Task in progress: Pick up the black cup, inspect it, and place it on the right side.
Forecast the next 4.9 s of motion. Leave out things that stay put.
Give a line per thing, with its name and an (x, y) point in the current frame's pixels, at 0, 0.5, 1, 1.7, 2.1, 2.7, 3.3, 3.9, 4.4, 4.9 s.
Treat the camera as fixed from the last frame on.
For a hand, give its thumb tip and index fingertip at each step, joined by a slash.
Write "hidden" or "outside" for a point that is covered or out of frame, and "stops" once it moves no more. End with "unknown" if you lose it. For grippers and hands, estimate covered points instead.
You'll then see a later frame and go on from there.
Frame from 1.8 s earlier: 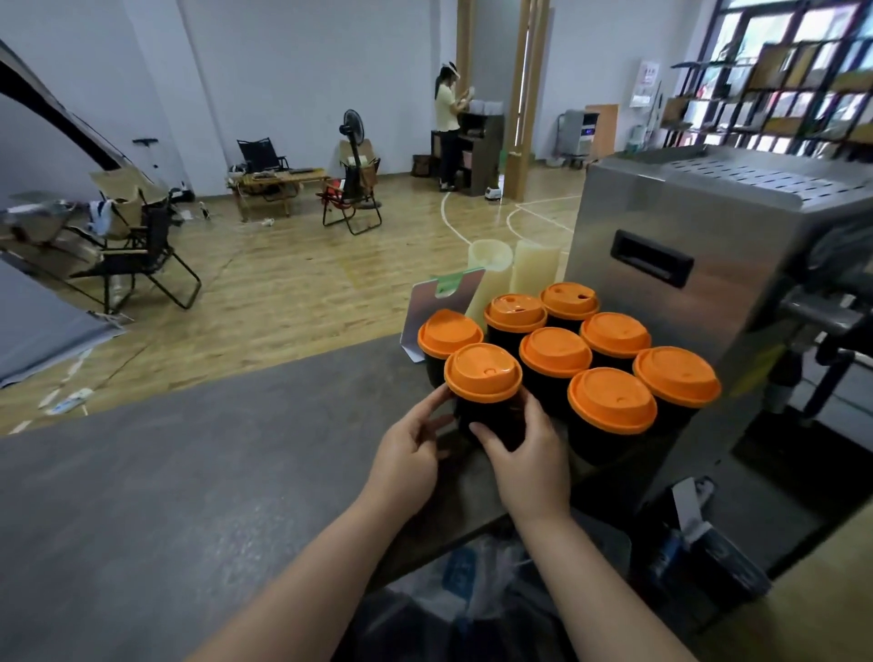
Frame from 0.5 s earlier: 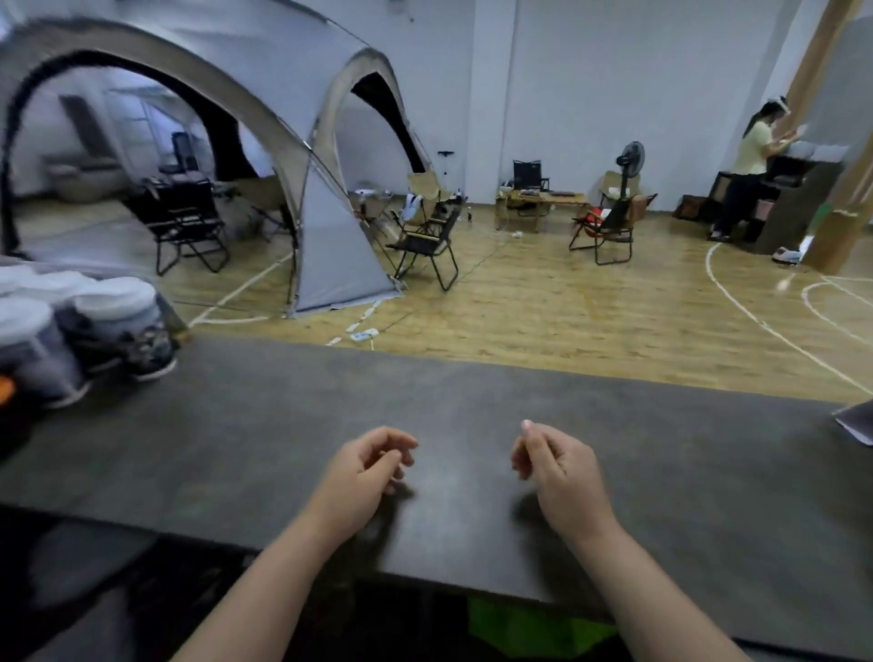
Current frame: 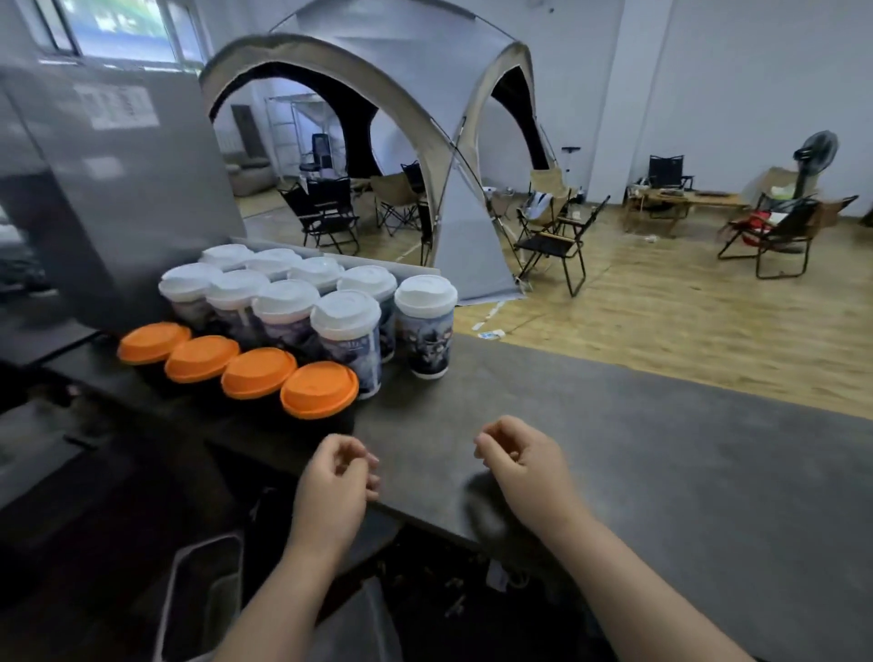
black cup with orange lid: (323, 405) (339, 413) (505, 415) (493, 412) (487, 412) (491, 415) (501, 418) (513, 417) (513, 401) (590, 430)
left hand: (358, 464)/(365, 459) (311, 463)/(304, 408) (483, 417)/(467, 373) (476, 405)/(481, 383) (470, 396)/(476, 382) (476, 413)/(476, 380) (488, 415)/(482, 377) (477, 391)/(496, 410) (481, 406)/(465, 355) (557, 440)/(554, 397)
right hand: (479, 439)/(480, 453) (349, 438)/(360, 386) (479, 439)/(515, 398) (481, 440)/(510, 400) (478, 446)/(506, 398) (475, 452)/(509, 402) (492, 459)/(520, 396) (497, 440)/(537, 380) (543, 424)/(546, 403) (607, 462)/(627, 418)

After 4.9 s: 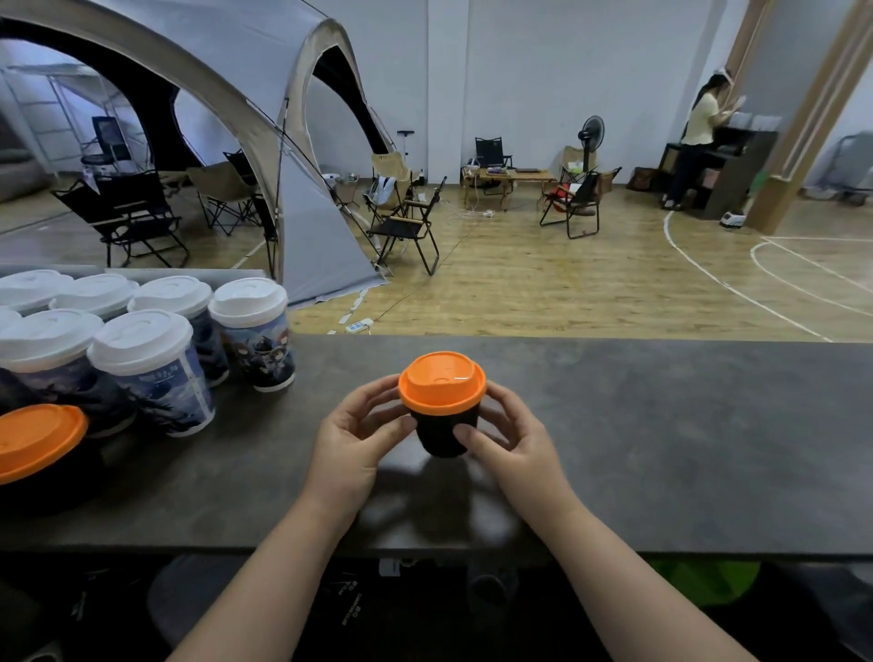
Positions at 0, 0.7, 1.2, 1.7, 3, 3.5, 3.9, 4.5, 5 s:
black cup with orange lid: (443, 403) outside outside outside hidden hidden hidden hidden hidden
black cup with orange lid: (38, 461) (38, 461) (38, 461) (38, 461) (38, 461) (38, 461) (126, 455) (312, 415) (302, 422)
left hand: (412, 422)/(403, 380) outside outside outside (191, 510)/(209, 498) (43, 532)/outside (81, 525)/(80, 473) (305, 420)/(292, 381) (297, 423)/(295, 385)
right hand: (459, 429)/(470, 384) outside outside outside (350, 445)/(348, 442) (142, 493)/(134, 427) (137, 509)/(163, 425) (332, 452)/(342, 399) (321, 459)/(338, 395)

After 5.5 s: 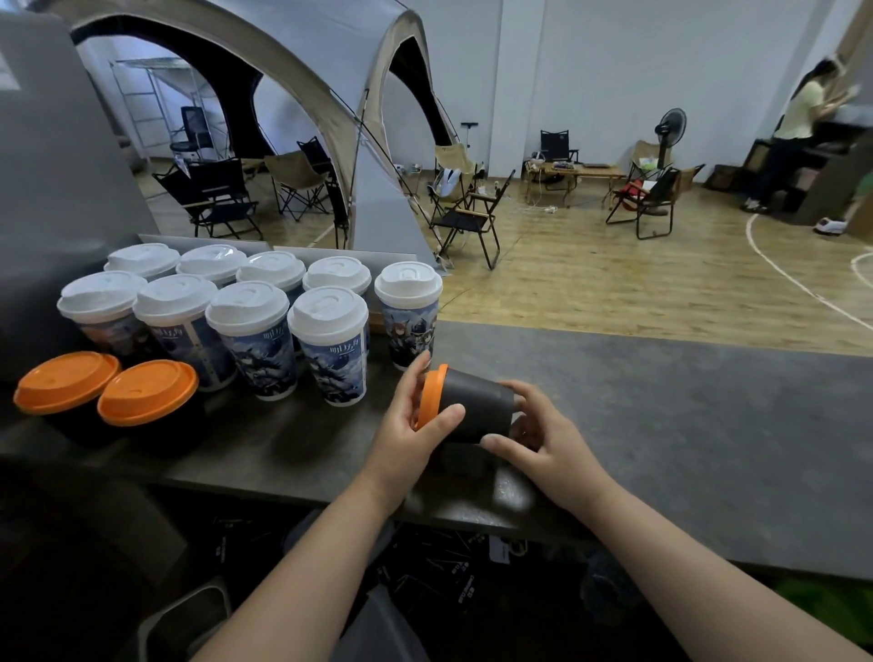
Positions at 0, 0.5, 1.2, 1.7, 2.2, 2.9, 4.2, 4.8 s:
black cup with orange lid: (467, 405) (471, 403) (490, 384) (480, 397) (487, 393) outside outside outside
left hand: (467, 411)/(437, 356) (468, 406)/(448, 364) (472, 417)/(455, 371) (459, 417)/(445, 369) (460, 421)/(456, 375) (846, 436)/outside outside outside
right hand: (482, 441)/(496, 382) (484, 447)/(500, 377) (509, 423)/(521, 366) (506, 423)/(513, 386) (515, 415)/(519, 388) outside outside outside

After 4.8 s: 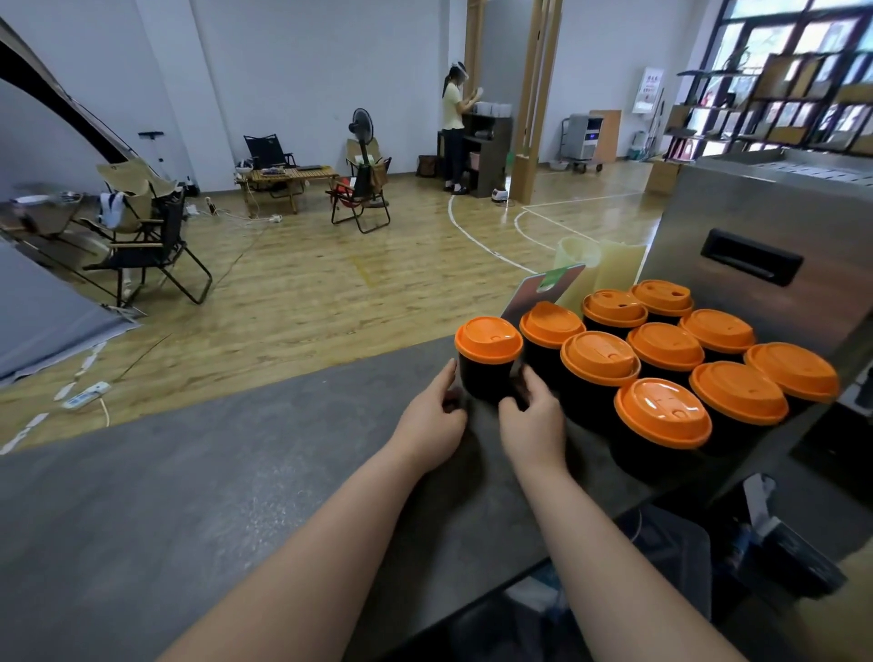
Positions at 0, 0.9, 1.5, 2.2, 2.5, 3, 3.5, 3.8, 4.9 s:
left hand: (458, 412)/(454, 356) outside unknown
right hand: (507, 401)/(515, 363) outside unknown

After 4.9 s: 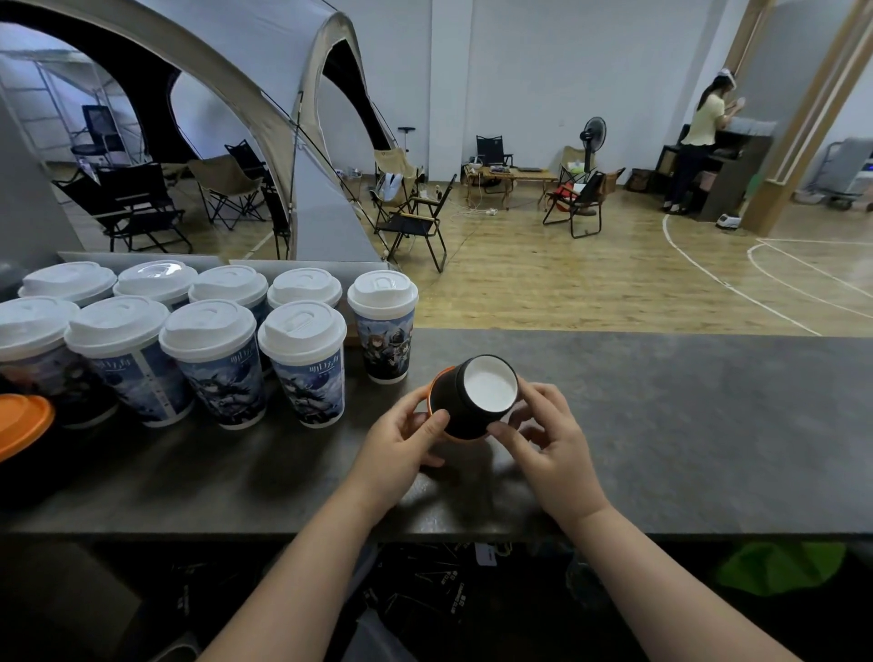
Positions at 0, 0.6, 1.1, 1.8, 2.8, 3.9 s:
black cup with orange lid: (472, 399) (461, 398) (479, 397) outside outside outside
left hand: (450, 413)/(444, 386) (445, 421)/(426, 372) (449, 424)/(443, 380) (850, 410)/(824, 368) outside (817, 431)/(847, 428)
right hand: (490, 425)/(503, 375) (502, 435)/(493, 402) (493, 425)/(497, 388) (855, 426)/(871, 387) outside outside

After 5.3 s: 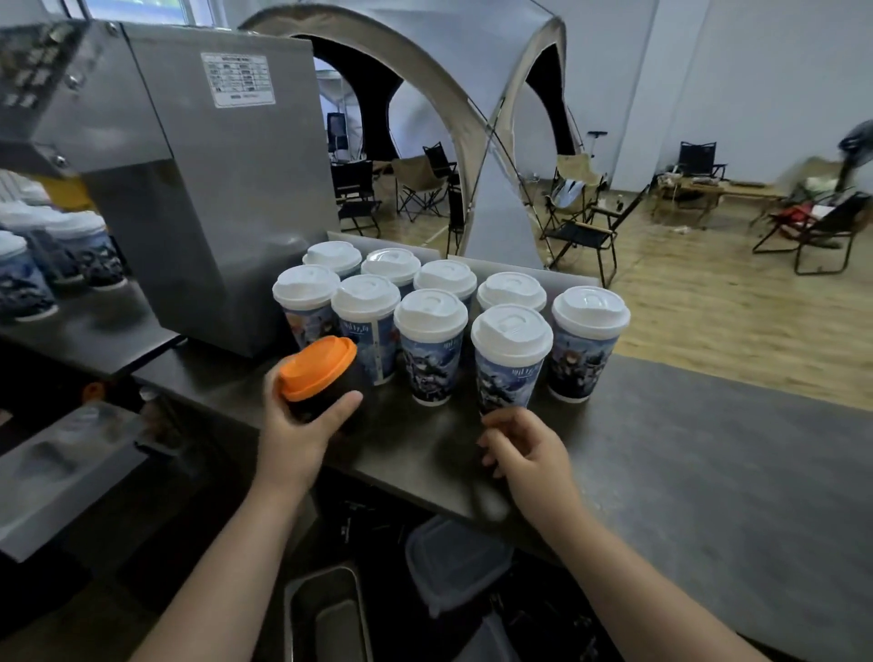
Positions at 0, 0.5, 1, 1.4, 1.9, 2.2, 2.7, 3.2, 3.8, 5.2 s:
black cup with orange lid: (325, 385) (646, 436) (661, 450) (647, 450) (643, 452) (656, 436) (658, 429) (657, 442) (833, 490) hidden
left hand: (354, 396)/(304, 358) (667, 452)/(620, 419) (666, 461)/(644, 410) (656, 452)/(634, 399) (648, 459)/(627, 395) (622, 445)/(619, 403) (622, 447)/(618, 390) (630, 472)/(626, 405) (757, 484)/(800, 458) unknown
right hand: (489, 438)/(484, 429) (671, 473)/(676, 437) (688, 482)/(699, 434) (666, 493)/(682, 430) (653, 491)/(673, 443) (682, 479)/(710, 426) (713, 461)/(705, 447) (676, 484)/(697, 433) (849, 537)/(871, 482) unknown

